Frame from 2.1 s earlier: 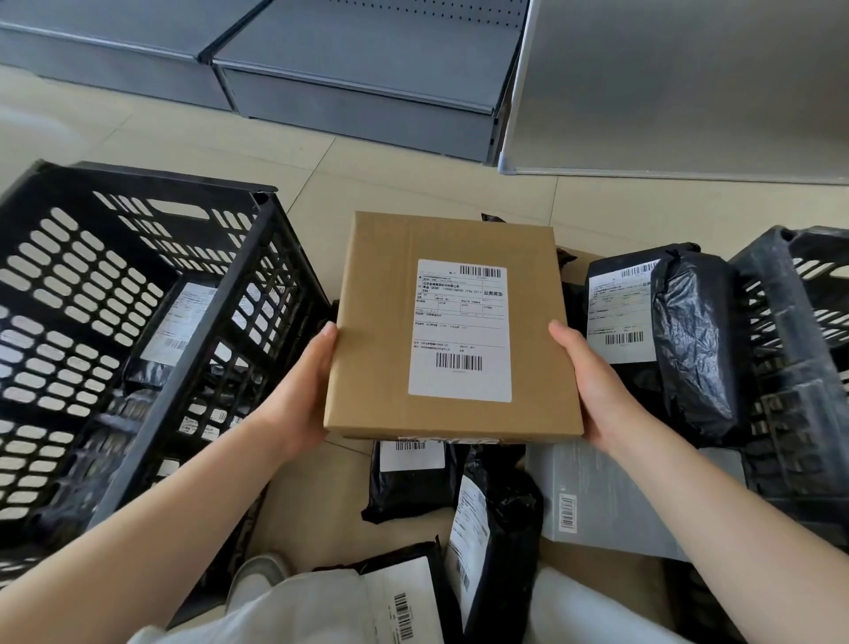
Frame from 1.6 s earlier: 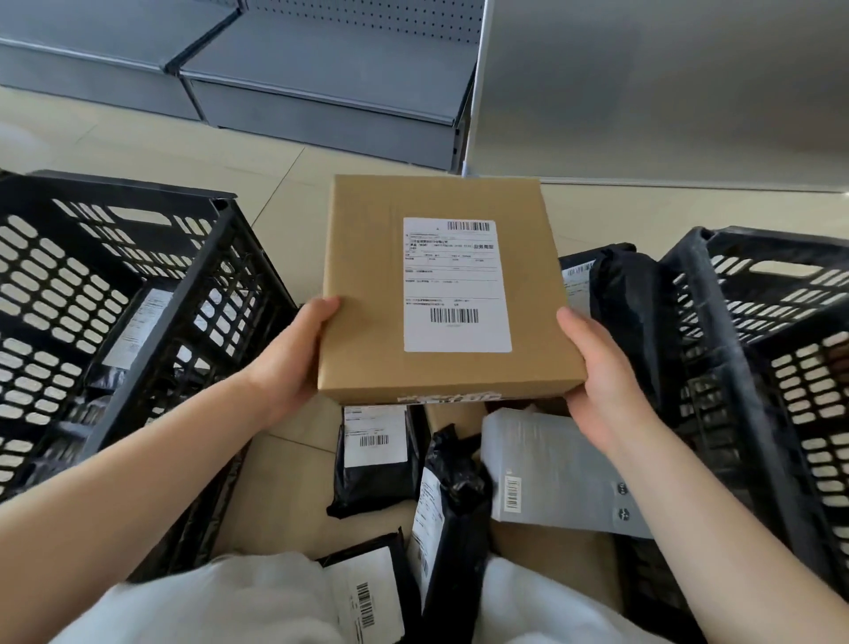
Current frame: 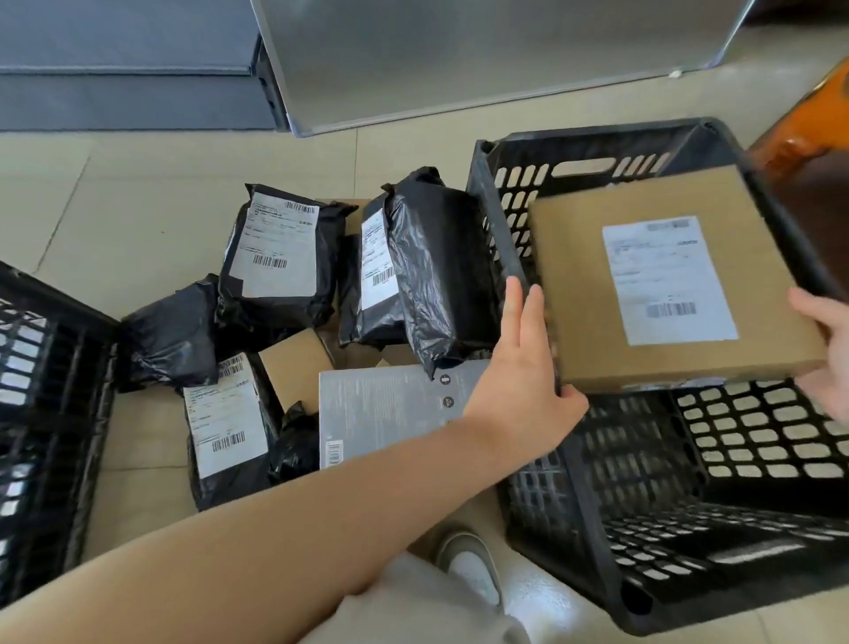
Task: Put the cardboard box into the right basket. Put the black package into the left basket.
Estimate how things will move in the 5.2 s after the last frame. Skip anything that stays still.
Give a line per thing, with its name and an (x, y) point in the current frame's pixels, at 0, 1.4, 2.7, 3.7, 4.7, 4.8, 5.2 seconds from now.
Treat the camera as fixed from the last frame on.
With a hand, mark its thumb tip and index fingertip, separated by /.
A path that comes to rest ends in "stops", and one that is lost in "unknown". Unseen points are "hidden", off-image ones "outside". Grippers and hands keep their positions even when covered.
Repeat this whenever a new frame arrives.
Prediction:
large brown cardboard box with label: hidden (591, 351) (533, 374) stops
black plastic package with label: (444, 275) (444, 275) (444, 275) (451, 306) (316, 314) (314, 311) (284, 304)

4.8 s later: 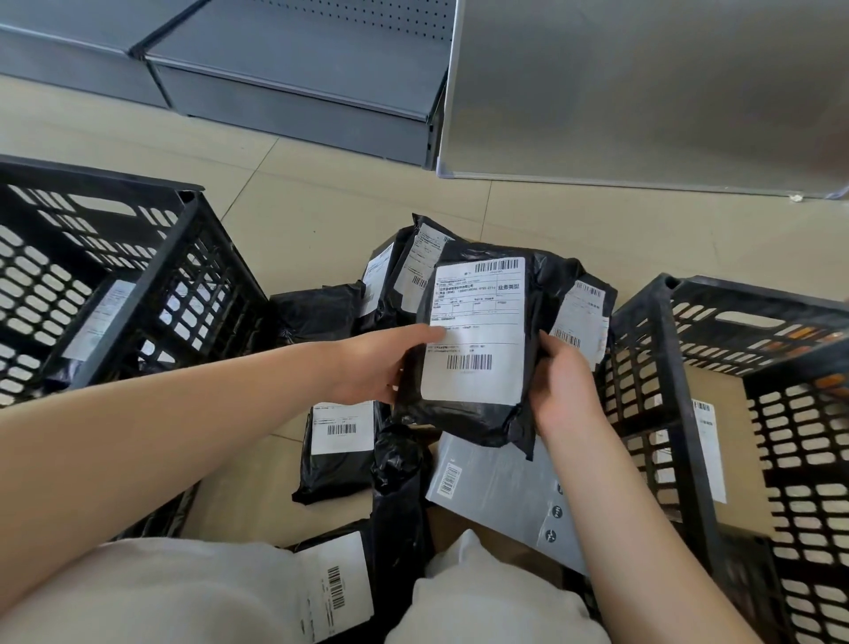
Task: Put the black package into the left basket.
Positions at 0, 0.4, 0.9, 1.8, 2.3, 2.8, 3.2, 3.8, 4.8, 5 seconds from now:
black plastic package with label: (478, 340) (459, 328) (311, 284) outside (3, 462) (20, 459) (43, 465) (41, 459) outside outside
left hand: (443, 337)/(452, 344) (433, 317)/(435, 326) (258, 264)/(275, 269) outside outside (61, 448)/outside (81, 461)/(61, 420) (88, 444)/(55, 419) (240, 278)/(235, 239) (313, 336)/(309, 308)
right hand: (531, 335)/(512, 327) (505, 311)/(481, 312) (402, 291)/(383, 316) (12, 333)/(125, 338) (46, 373)/(131, 359) (24, 375)/(112, 368) (58, 375)/(108, 375) (55, 371)/(128, 361) (373, 289)/(381, 297) (420, 334)/(437, 343)

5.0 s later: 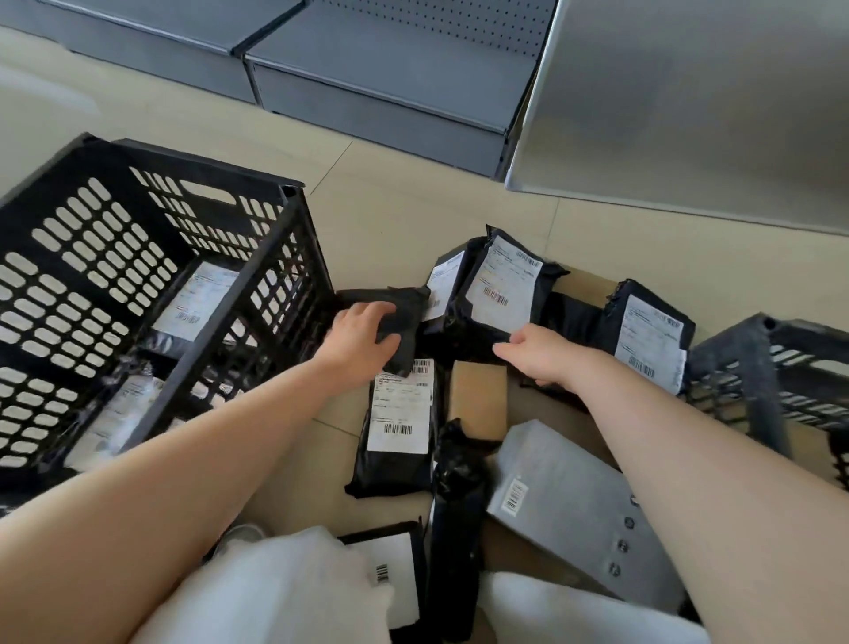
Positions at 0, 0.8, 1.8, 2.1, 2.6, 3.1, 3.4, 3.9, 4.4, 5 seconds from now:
black plastic package with label: (455, 524) (456, 533) (445, 461) (440, 432) (444, 385) (393, 311) (303, 231) (106, 211) (180, 291) (231, 286)
left hand: (394, 337)/(389, 309) (456, 455)/(451, 451) (427, 382)/(428, 383) (423, 381)/(422, 389) (425, 376)/(428, 383) (380, 310)/(363, 307) (276, 232)/(279, 243) (74, 215)/(99, 219) (168, 285)/(168, 303) (238, 282)/(219, 286)
right hand: (498, 347)/(517, 358) (488, 404)/(502, 390) (463, 416)/(466, 402) (484, 380)/(482, 376) (508, 343)/(496, 326) (497, 306)/(489, 301) (424, 284)/(417, 288) (240, 306)/(229, 268) (272, 321)/(238, 261) (273, 331)/(240, 265)

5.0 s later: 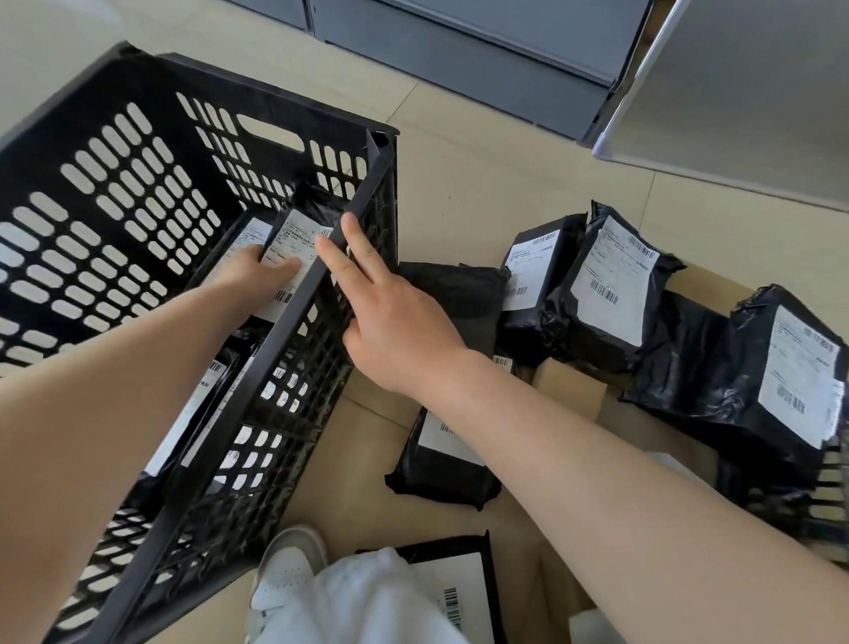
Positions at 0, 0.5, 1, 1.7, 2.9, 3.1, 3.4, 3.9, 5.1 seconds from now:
black plastic package with label: (613, 285) (613, 285) (613, 285) (613, 285) (606, 301) (614, 301) (582, 303) (549, 270) (173, 204)
left hand: (303, 250)/(275, 252) (283, 257)/(274, 266) (285, 181)/(264, 177) (520, 255)/(479, 219) (552, 376)/(529, 349) (551, 340)/(526, 341) (554, 319)/(533, 325) (535, 286)/(499, 284) (94, 221)/(104, 224)
right hand: (357, 323)/(322, 235) (367, 324)/(322, 236) (425, 305)/(380, 232) (618, 315)/(628, 263) (645, 349)/(650, 353) (654, 347)/(660, 346) (650, 350)/(680, 345) (605, 329)/(604, 330) (283, 261)/(332, 269)

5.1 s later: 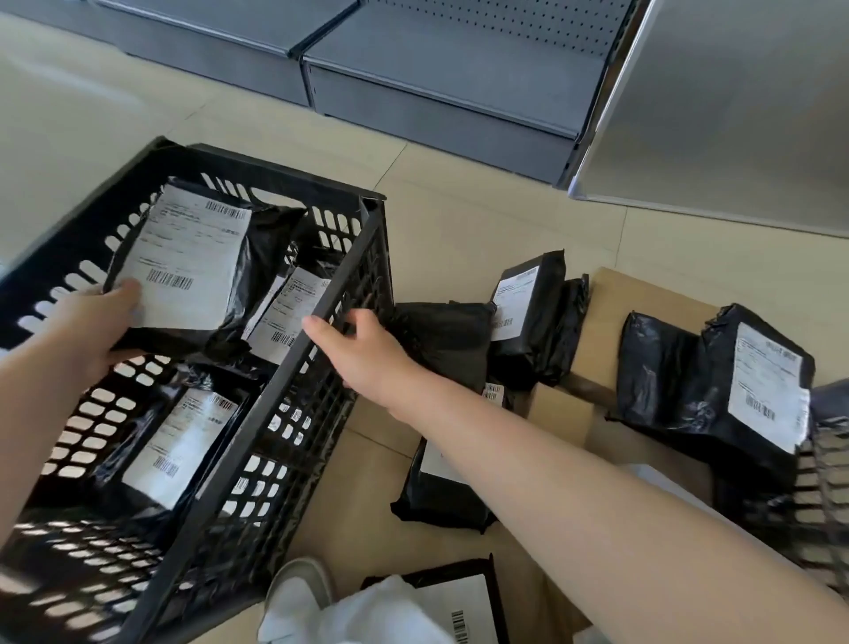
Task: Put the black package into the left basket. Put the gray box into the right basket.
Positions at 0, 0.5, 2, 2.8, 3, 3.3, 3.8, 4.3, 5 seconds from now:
black plastic package with label: (199, 266) (196, 284) (247, 292) (282, 311) stops
gray product box: (663, 487) (663, 487) (663, 487) (663, 487) (663, 487) (663, 487) (704, 580) (697, 551) (585, 409)
left hand: (135, 284)/(141, 286) (140, 289)/(144, 297) (255, 262)/(240, 253) (513, 331)/(501, 306) (541, 398)/(527, 371) (547, 459)/(532, 431) (531, 455)/(518, 433) (516, 447)/(515, 459) (509, 416)/(521, 446)
right hand: (293, 309)/(334, 313) (281, 326)/(314, 325) (313, 316)/(357, 319) (591, 384)/(611, 348) (601, 473)/(624, 407) (586, 535)/(600, 454) (590, 568)/(595, 467) (593, 509)/(608, 421) (604, 400)/(618, 294)

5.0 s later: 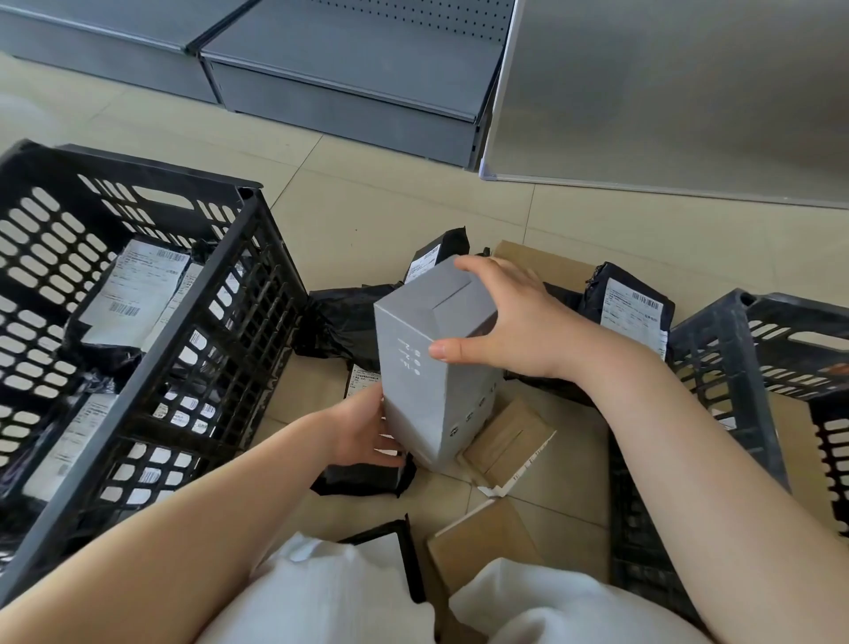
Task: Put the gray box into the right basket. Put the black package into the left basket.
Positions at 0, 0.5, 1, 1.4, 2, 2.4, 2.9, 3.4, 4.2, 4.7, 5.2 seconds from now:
gray product box: (440, 361) (456, 356) (446, 359) (453, 354) (521, 318) (742, 301) outside outside (812, 626) (819, 628) (820, 631)
left hand: (402, 382)/(419, 409) (383, 361)/(381, 365) (363, 342)/(378, 349) (368, 345)/(375, 354) (421, 305)/(436, 322) (523, 257)/(540, 295) (774, 418)/(701, 392) (809, 528)/(735, 436) (799, 526)/(742, 445) (801, 529)/(742, 447) (728, 447)/(682, 416)
right hand: (431, 346)/(454, 255) (494, 280)/(521, 271) (524, 358)/(530, 313) (524, 341)/(546, 323) (618, 325)/(614, 326) outside outside outside (819, 638)/(803, 641) (814, 639)/(792, 631) outside

